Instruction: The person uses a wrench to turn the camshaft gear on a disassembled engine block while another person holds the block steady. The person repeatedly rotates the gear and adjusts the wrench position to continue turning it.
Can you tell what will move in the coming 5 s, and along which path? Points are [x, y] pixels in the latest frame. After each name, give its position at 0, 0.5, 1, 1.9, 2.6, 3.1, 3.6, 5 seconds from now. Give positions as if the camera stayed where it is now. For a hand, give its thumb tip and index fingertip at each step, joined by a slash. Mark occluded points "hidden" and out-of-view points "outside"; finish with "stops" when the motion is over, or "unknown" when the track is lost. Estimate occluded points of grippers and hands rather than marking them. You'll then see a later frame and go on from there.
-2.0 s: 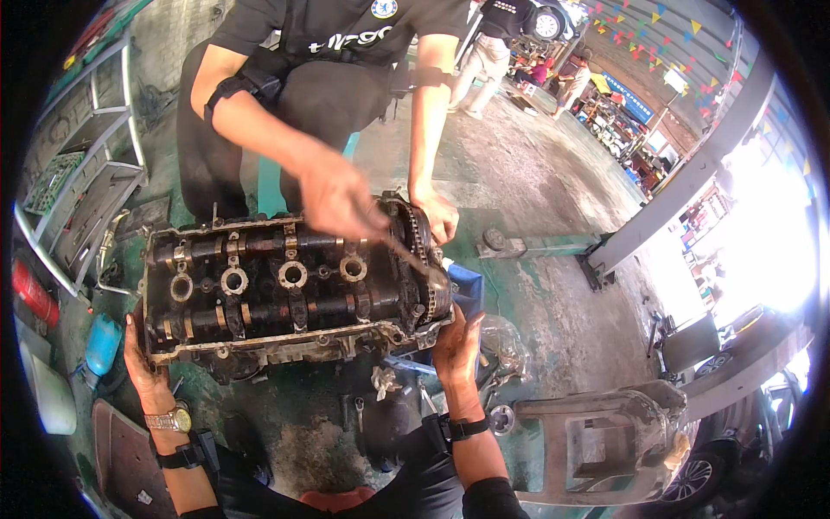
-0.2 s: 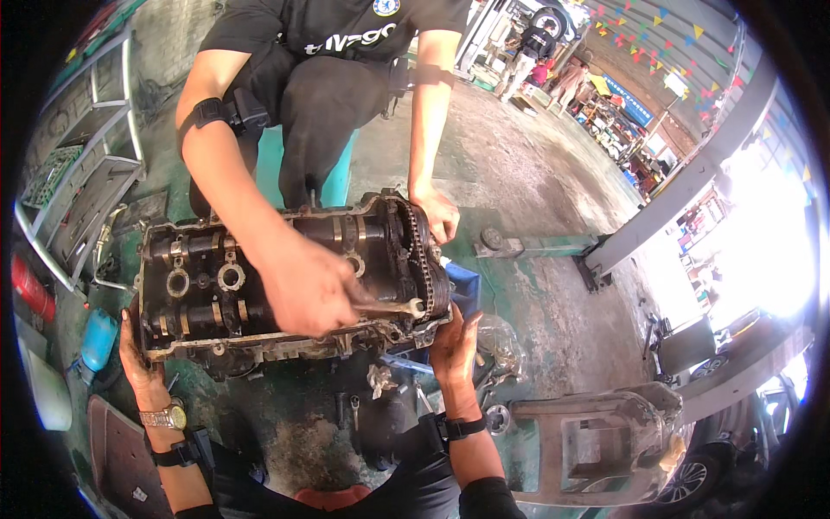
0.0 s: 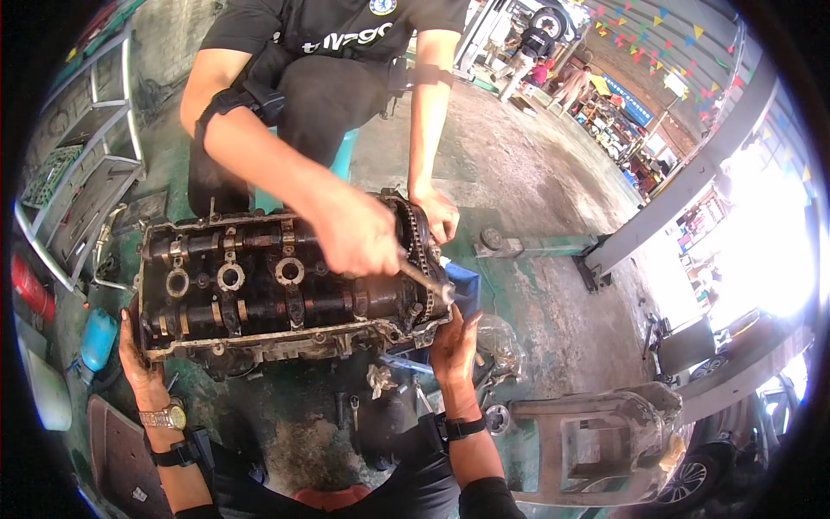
steel combination wrench: [410, 270] [351, 302] [363, 299] [387, 271] [382, 250] [355, 314] [368, 319] [391, 338]

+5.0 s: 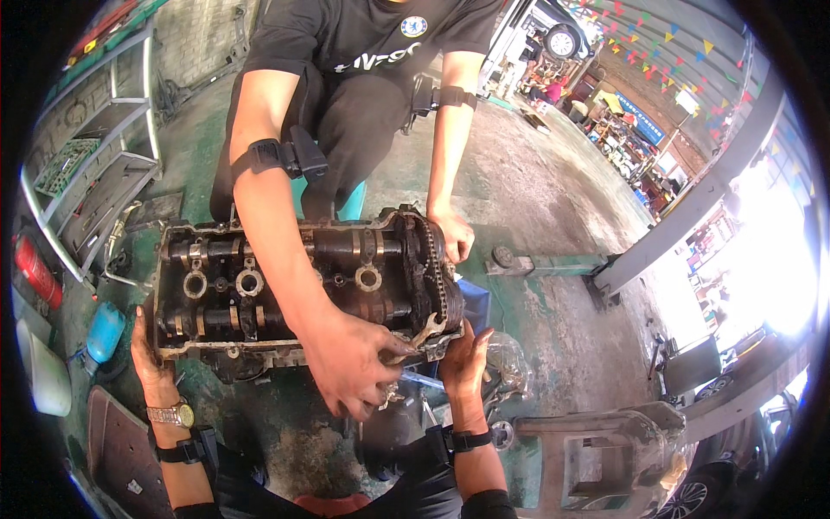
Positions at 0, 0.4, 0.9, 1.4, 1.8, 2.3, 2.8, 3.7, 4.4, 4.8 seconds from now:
steel combination wrench: [402, 350] [400, 354] [399, 352] [414, 280] [427, 230] [368, 330] [393, 339] [391, 317] [419, 270] [374, 288]

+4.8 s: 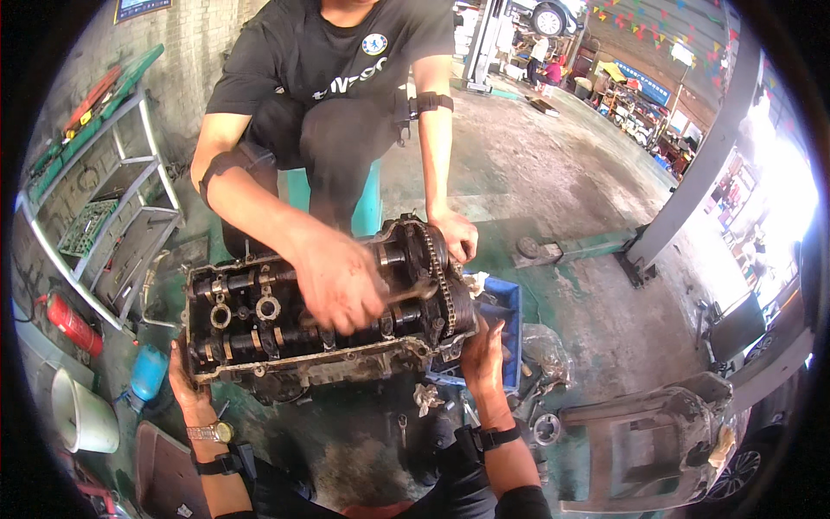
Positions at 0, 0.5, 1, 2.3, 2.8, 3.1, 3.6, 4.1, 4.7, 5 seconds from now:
steel combination wrench: [389, 298] [393, 339] [393, 338] [402, 338] [424, 310] [404, 325] [406, 324] [407, 323] [419, 299] [414, 263]
right hand: [504, 320]/[464, 303] [499, 314]/[460, 304] [492, 306]/[458, 296] [501, 310]/[465, 296] stops

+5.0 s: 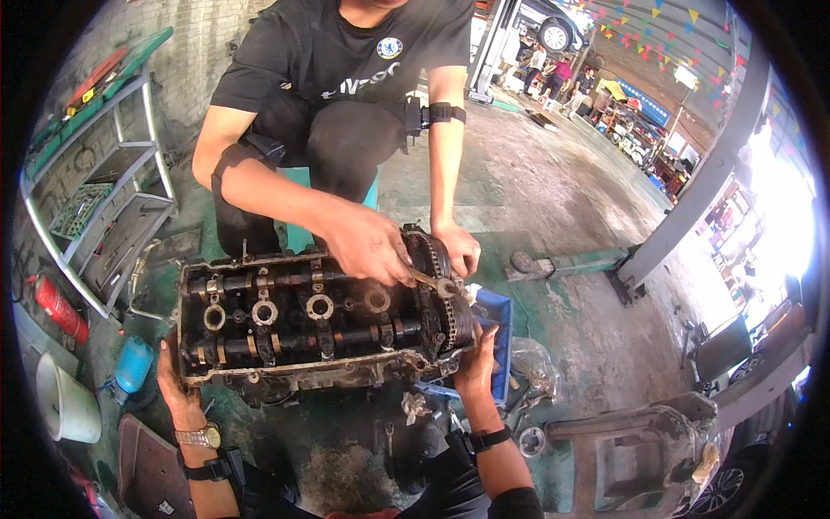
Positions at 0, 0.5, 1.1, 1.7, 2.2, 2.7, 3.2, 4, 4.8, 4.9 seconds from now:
steel combination wrench: [414, 274] [368, 347] [395, 358] [393, 349] [423, 300] [395, 285] [385, 346] [394, 351] [423, 268] [422, 268]

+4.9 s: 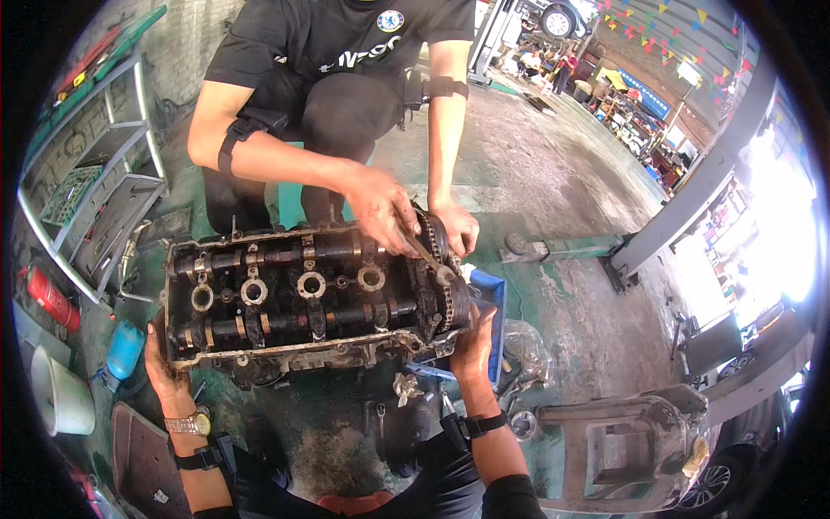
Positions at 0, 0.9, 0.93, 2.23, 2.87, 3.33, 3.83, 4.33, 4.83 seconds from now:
steel combination wrench: [418, 247] [388, 330] [388, 330] [391, 326] [397, 323] [384, 321] [379, 311] [385, 316] [404, 301]

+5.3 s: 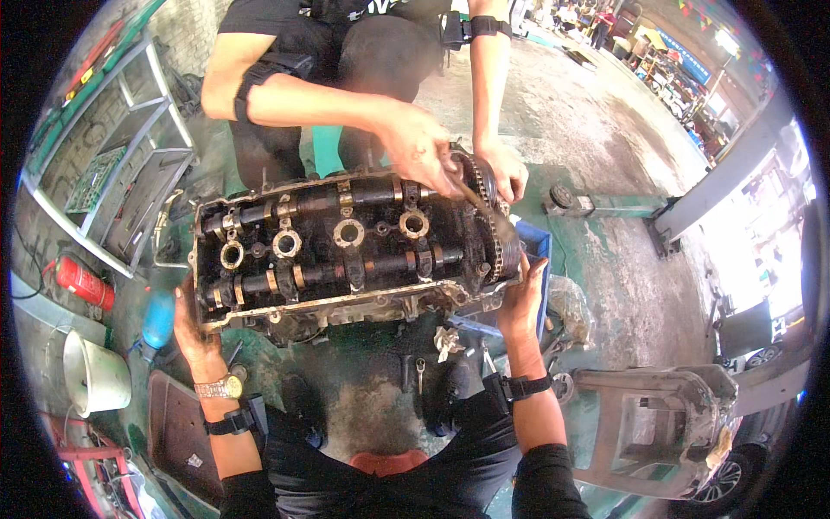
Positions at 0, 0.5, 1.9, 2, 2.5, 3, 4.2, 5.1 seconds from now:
steel combination wrench: [472, 199] [428, 270] [468, 242] [476, 232] [487, 176] hidden hidden hidden
left hand: [175, 289]/[195, 270] [176, 290]/[195, 269] [178, 289]/[198, 270] [178, 290]/[198, 272] [178, 291]/[197, 273] [190, 297]/[200, 283] [200, 268]/[216, 258] [184, 282]/[202, 274]
right hand: [544, 259]/[511, 245] [548, 262]/[511, 242] [543, 263]/[511, 241] [550, 261]/[512, 244] [555, 260]/[530, 243] [563, 257]/[528, 247] [468, 238]/[446, 239] [571, 248]/[543, 233]

